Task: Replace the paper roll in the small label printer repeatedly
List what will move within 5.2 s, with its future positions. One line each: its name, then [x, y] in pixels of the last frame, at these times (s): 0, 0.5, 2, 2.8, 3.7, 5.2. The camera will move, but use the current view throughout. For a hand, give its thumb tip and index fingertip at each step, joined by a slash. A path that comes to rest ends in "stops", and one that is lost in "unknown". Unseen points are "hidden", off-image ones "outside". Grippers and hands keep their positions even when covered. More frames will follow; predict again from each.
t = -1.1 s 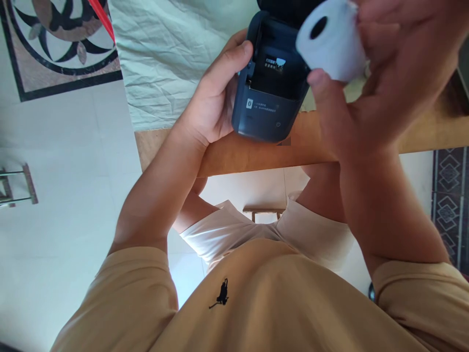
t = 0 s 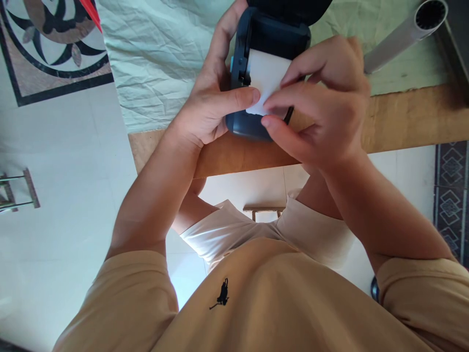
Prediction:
dark label printer: [267, 73] [272, 73] [269, 77] [268, 88] [265, 92] [267, 87]
thick paper roll with narrow core: [269, 78] [271, 101] [264, 108] [267, 100] [266, 102] [269, 105]
left hand: [248, 66]/outside [251, 85]/outside [258, 51]/[279, 43] [236, 54]/[259, 63] [232, 54]/[257, 63] [252, 54]/[255, 63]

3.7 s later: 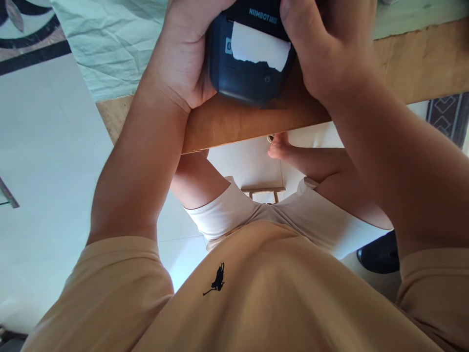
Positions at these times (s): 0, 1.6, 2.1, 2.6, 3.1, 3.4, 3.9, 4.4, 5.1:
dark label printer: [258, 29] [260, 21] [259, 31] [229, 27] [221, 6] [219, 14] [217, 12] stops
thick paper roll with narrow core: [260, 46] [264, 49] [259, 64] [235, 73] [229, 71] [228, 76] [226, 76] stops
left hand: outside outside outside outside/[209, 14] outside [156, 5]/outside [153, 6]/outside [155, 3]/[198, 14] outside/[195, 19]
right hand: outside outside outside [249, 37]/outside [240, 19]/outside [233, 24]/outside [232, 23]/outside [230, 28]/outside [229, 18]/outside

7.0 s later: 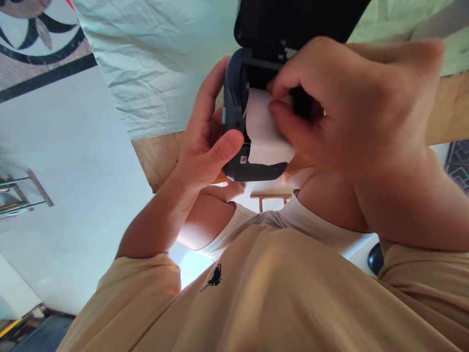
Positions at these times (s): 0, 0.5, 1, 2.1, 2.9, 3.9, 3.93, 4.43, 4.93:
dark label printer: [261, 107] [260, 115] [259, 113] [261, 116] [263, 113] [262, 111] [263, 111] [260, 112] [260, 113]
thick paper roll with narrow core: [267, 119] [316, 97] [407, 47] [372, 39] [445, 4] [399, 1] [397, 1] [358, 40] [361, 48]
right hand: [286, 105]/[282, 99] [312, 127]/[310, 78] [349, 73]/[376, 65] [316, 71]/[354, 64] [355, 50]/[378, 44] unknown

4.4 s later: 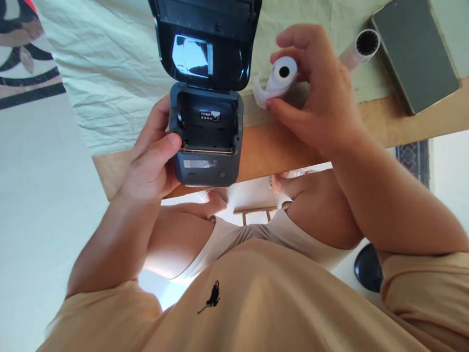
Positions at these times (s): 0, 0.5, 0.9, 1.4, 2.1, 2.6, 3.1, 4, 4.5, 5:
dark label printer: [207, 132] [207, 133] [204, 132] [203, 132] [206, 135] [201, 134] [213, 132] [215, 133] stops
thin paper roll with wide core: [359, 51] [359, 51] [359, 51] [359, 51] [368, 45] [294, 80] [204, 123] [209, 138] [214, 164] [212, 175]
left hand: [162, 139]/[186, 98] [166, 146]/[191, 99] [167, 138]/[182, 99] [162, 140]/[179, 100] [169, 138]/[183, 99] [189, 145]/[190, 111] [203, 141]/[202, 113] [213, 167]/[183, 85] [210, 173]/[180, 87] [199, 152]/[198, 112]
right hand: [274, 106]/[275, 49] [268, 99]/[271, 78] [282, 105]/[267, 72] [338, 84]/[362, 21] [342, 74]/[348, 7] unknown

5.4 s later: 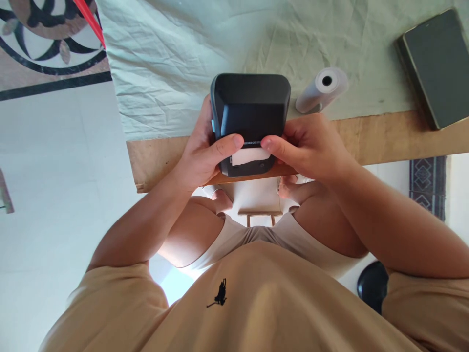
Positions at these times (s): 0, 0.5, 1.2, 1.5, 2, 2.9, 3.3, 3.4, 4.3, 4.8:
dark label printer: [249, 123] [251, 119] [249, 119] [251, 120] [257, 119] [255, 135] [251, 132] stops
thin paper roll with wide core: [250, 155] [251, 151] [247, 147] [246, 149] [253, 135] [270, 148] [397, 82] [397, 68] [370, 77] [381, 65]
left hand: [243, 134]/[239, 100] [226, 125]/[237, 89] [216, 104]/[239, 101] [224, 106]/[239, 102] [229, 112]/[248, 106] [240, 124]/[251, 120] [229, 111]/[246, 107] [228, 110]/[247, 109] [232, 114]/[247, 112] [231, 111]/[252, 110]

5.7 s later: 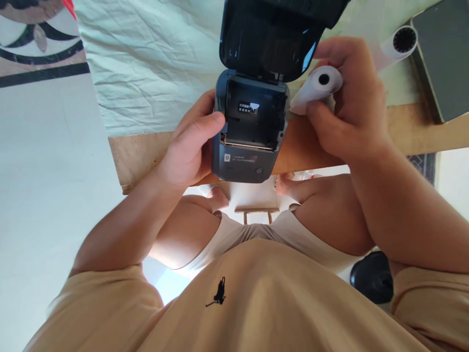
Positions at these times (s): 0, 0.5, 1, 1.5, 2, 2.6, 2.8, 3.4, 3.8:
thick paper roll with narrow core: [317, 88] [318, 92] [296, 96] [264, 100] [253, 115] [250, 126] [253, 130] [252, 156] [248, 163]
left hand: [221, 103]/[245, 101] [221, 102]/[245, 100] [221, 99]/[244, 93] [226, 104]/[242, 97] [221, 103]/[240, 106] [246, 135]/[233, 75] [242, 140]/[232, 74] [241, 151]/[233, 75] [236, 127]/[239, 87]

